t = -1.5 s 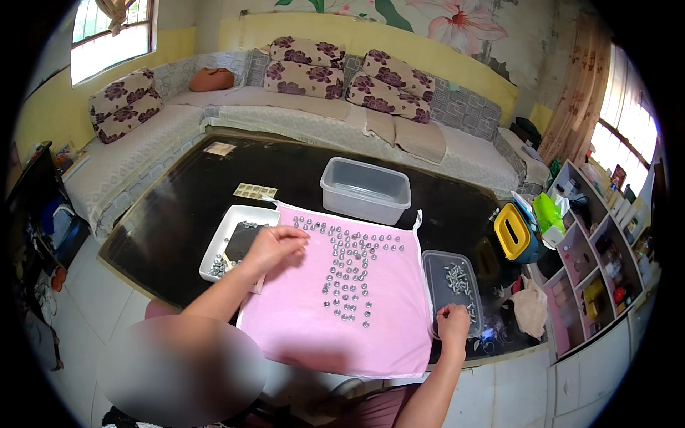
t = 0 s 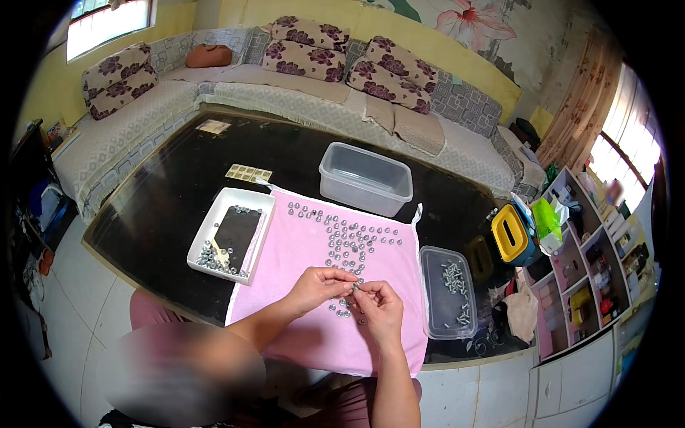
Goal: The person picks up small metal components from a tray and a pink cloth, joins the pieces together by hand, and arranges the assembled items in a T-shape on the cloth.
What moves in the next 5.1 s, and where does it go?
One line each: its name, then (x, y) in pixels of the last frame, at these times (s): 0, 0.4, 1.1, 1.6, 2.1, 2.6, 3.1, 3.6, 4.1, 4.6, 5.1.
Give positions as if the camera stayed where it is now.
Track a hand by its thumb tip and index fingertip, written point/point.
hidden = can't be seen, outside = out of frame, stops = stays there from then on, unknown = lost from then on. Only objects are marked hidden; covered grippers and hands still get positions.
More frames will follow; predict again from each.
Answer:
right hand: (358, 292)/(360, 288) (358, 293)/(360, 290) (365, 291)/(364, 291) (365, 287)/(365, 289) (363, 287)/(362, 288) (363, 288)/(357, 293) (364, 286)/(353, 293) (365, 286)/(352, 303) (365, 286)/(353, 300) (362, 287)/(354, 297) (364, 286)/(362, 288)

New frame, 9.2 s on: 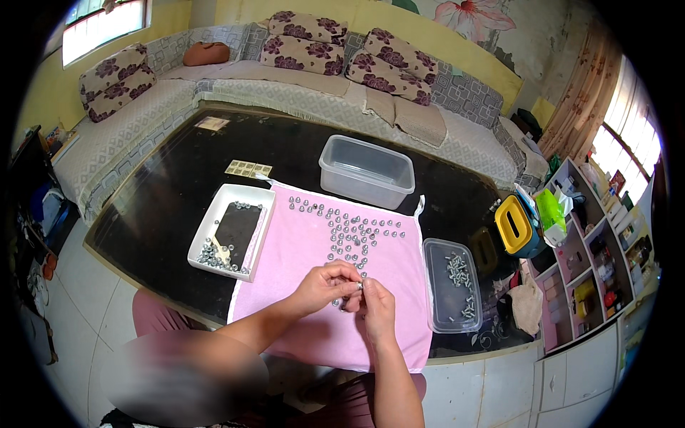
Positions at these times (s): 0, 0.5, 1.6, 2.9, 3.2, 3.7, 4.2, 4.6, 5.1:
small silver nut: (360, 286) (357, 285) hidden (374, 250) stops
small silver bolt: (362, 286) (359, 285) hidden (375, 249) stops
small silver nut: hidden hidden hidden hidden (340, 248) (363, 278) stops
small silver bolt: hidden hidden hidden (443, 295) (399, 289) (365, 282) stops
left hand: (353, 285)/(358, 281) (353, 285)/(357, 282) (374, 248)/(374, 245) (268, 197)/(266, 197) (332, 250)/(336, 247) (356, 280)/(360, 274) stops
right hand: (370, 279)/(355, 291) (366, 280)/(352, 291) (449, 300)/(451, 301) (442, 299)/(444, 297) (399, 290)/(402, 287) (367, 286)/(370, 279) (365, 286)/(366, 282) stops

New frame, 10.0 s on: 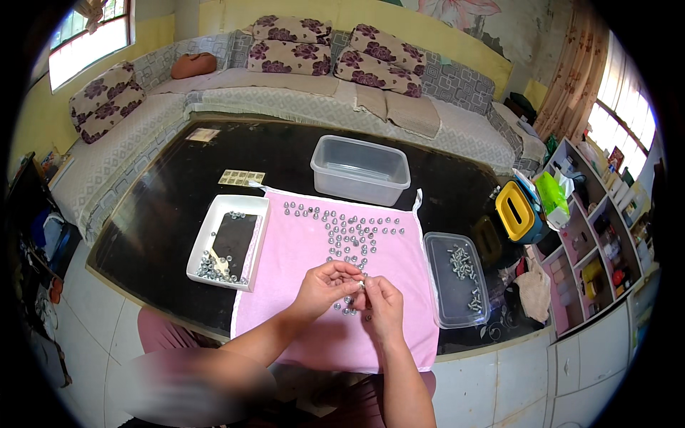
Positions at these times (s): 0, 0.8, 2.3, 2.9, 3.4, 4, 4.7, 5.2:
small silver nut: (362, 282) (364, 283) (360, 285) (374, 281) hidden hidden (379, 260) (379, 260)
small silver bolt: (364, 282) (366, 283) (362, 285) (374, 283) hidden hidden (379, 259) (379, 259)
small silver bolt: hidden hidden hidden hidden hidden (469, 306) (451, 291) (407, 285)
left hand: (356, 283)/(358, 273) (355, 285)/(357, 273) (354, 286)/(355, 273) (369, 280)/(370, 269) (380, 256)/(382, 250) (347, 290)/(351, 284) (245, 220)/(244, 214) (299, 238)/(301, 233)
right hand: (372, 279)/(358, 286) (373, 278)/(355, 283) (370, 279)/(351, 288) (395, 298)/(390, 301) (474, 311)/(475, 312) (469, 310)/(471, 307) (453, 292)/(456, 291) (404, 288)/(409, 285)

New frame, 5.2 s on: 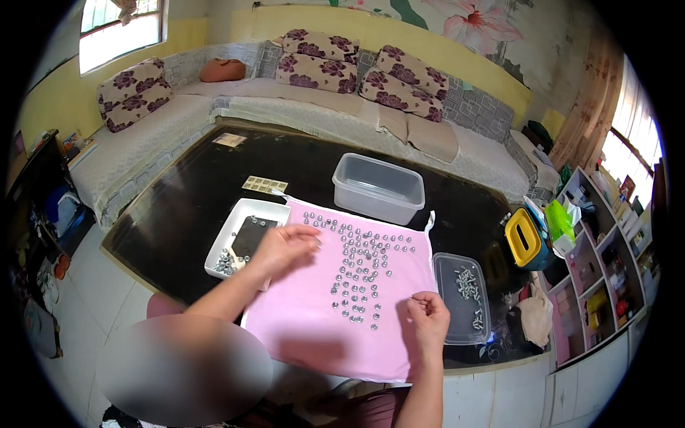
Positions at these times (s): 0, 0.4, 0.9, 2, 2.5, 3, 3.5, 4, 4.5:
small silver nut: (319, 239) (378, 298) stops
small silver bolt: (413, 299) (381, 301) stops
left hand: (316, 245)/(319, 241) (372, 300)/(378, 294) stops
right hand: (410, 302)/(415, 299) (382, 304)/(384, 301) (380, 304)/(382, 303) (384, 299)/(379, 302) (387, 297)/(376, 306) (385, 299)/(374, 313) (386, 298)/(378, 309) (383, 299)/(380, 304) (383, 298)/(379, 303)

